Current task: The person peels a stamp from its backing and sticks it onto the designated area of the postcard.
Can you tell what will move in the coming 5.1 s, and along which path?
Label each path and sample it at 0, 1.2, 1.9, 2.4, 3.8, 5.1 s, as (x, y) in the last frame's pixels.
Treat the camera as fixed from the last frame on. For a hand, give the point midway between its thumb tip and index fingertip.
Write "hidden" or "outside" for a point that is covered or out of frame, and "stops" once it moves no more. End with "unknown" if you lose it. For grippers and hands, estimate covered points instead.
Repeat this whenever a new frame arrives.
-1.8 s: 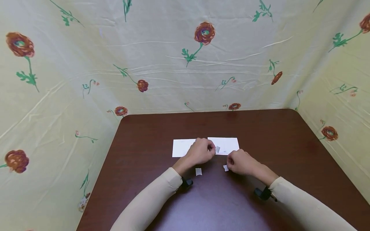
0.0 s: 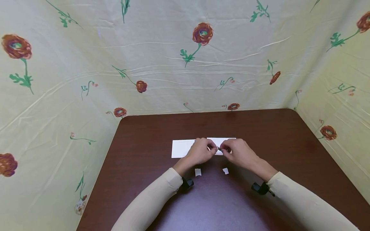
green postage stamp: (219, 149) (229, 136) (233, 136) (235, 138) (235, 141) (234, 142)
left hand: (211, 149) (220, 134) (224, 134) (225, 137) stops
right hand: (216, 150) (226, 135) (231, 135) (231, 138) (232, 141) (230, 141)

